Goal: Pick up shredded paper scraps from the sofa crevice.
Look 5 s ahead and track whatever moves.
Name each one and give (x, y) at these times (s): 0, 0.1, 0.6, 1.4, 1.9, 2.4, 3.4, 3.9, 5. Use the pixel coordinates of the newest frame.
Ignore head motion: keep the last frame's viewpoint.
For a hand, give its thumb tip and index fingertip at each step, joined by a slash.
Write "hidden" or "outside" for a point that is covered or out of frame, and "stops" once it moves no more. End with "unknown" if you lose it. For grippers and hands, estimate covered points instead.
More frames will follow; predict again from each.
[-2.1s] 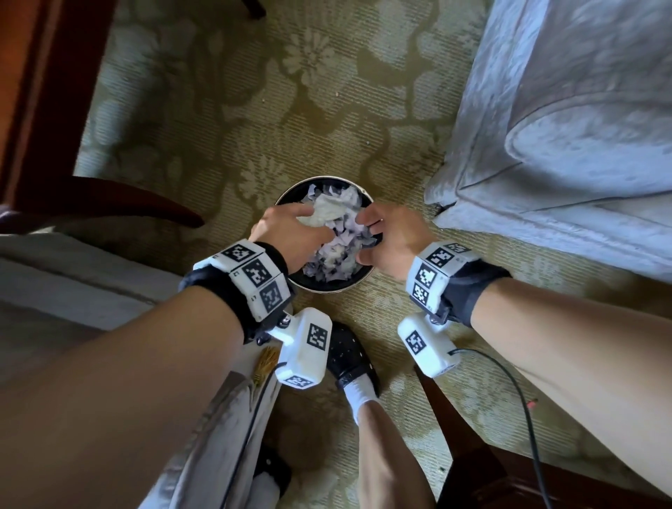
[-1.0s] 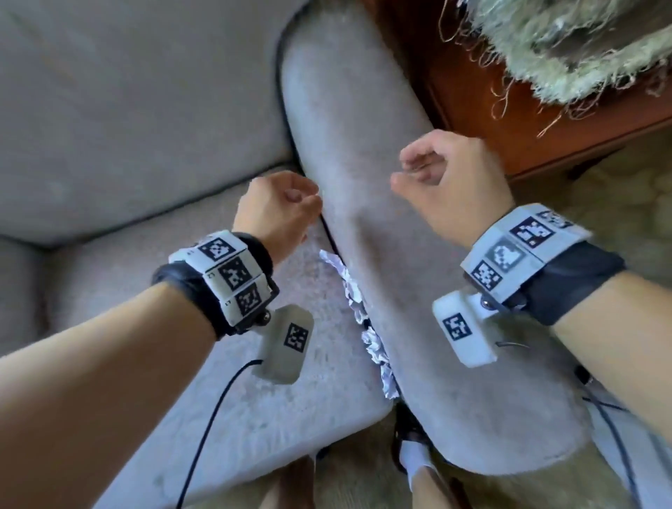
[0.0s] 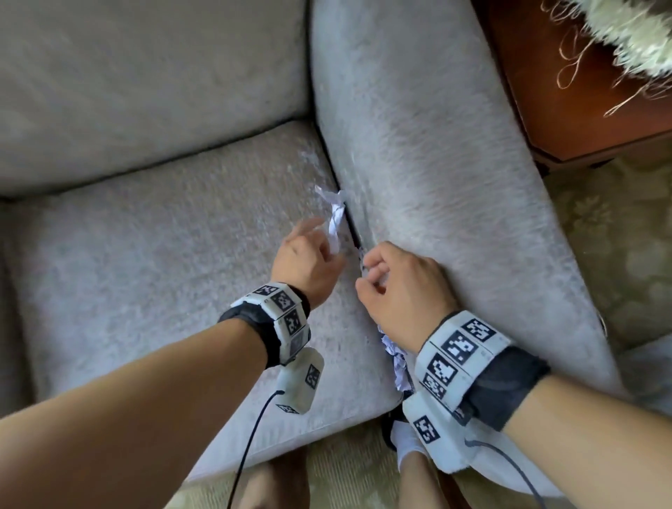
bunch of twisted white paper strips: (333, 212) (332, 207) (333, 250) (312, 269) (370, 257) hidden hidden (308, 348) hidden
crumpled wad of lavender-white paper scraps: (398, 362) (398, 362) hidden hidden hidden hidden hidden (356, 315) (411, 456)
left hand: (336, 249)/(326, 264) (322, 252)/(307, 262) (287, 267)/(308, 256) (323, 262)/(311, 279) (370, 259)/(364, 255) (368, 262)/(364, 268) (297, 286)/(312, 295) (311, 291)/(324, 302) (402, 363)/(402, 372)
right hand: (362, 276)/(364, 264) (354, 292)/(360, 282) (360, 277)/(365, 283) (358, 289)/(364, 304) (364, 309)/(367, 299) (367, 311)/(371, 306) (389, 334)/(384, 338) (358, 308)/(368, 315) (415, 475)/(425, 465)

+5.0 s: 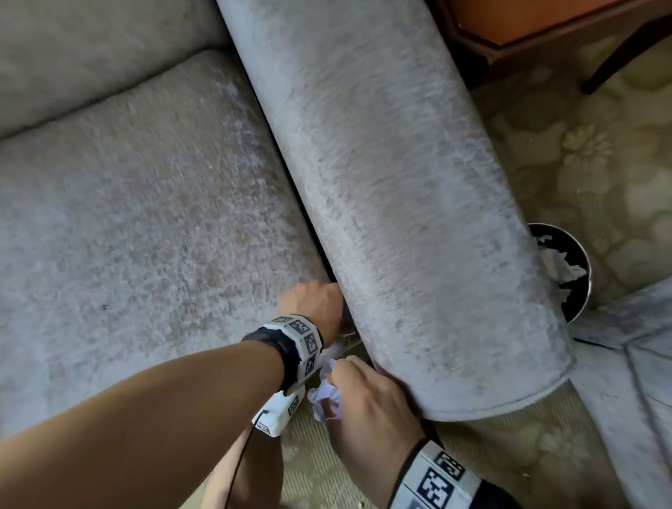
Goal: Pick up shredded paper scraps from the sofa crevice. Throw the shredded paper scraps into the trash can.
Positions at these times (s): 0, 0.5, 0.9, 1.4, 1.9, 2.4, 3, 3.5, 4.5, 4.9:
bunch of twisted white paper strips: hidden hidden (279, 225) (399, 125) outside outside hidden hidden hidden hidden
crumpled wad of lavender-white paper scraps: (326, 394) (324, 390) (278, 330) (440, 222) (662, 283) (584, 294) hidden hidden hidden hidden
left hand: (338, 305)/(331, 311) (323, 297)/(316, 294) (287, 238)/(277, 230) (423, 126)/(393, 140) outside outside (631, 299)/(611, 270) outside/(661, 289) (300, 322)/(301, 326) (298, 310)/(299, 311)
right hand: (321, 410)/(328, 398) (331, 409)/(318, 390) (273, 346)/(265, 341) (431, 207)/(465, 246) outside (571, 302)/(577, 295) (630, 348)/(629, 346) (626, 367)/(625, 362) (323, 385)/(329, 386) (340, 314)/(345, 321)

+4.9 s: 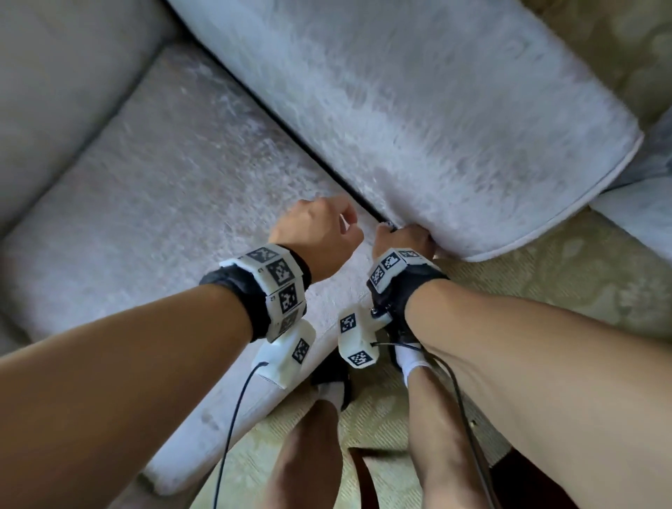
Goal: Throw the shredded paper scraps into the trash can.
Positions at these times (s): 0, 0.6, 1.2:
small white paper scrap: (390, 225) (377, 207) (356, 177)
left hand: (355, 222)/(356, 224) (337, 201)/(338, 202) (359, 100)/(362, 109)
right hand: (391, 224)/(396, 233) (376, 230)/(389, 224) (362, 177)/(373, 198)

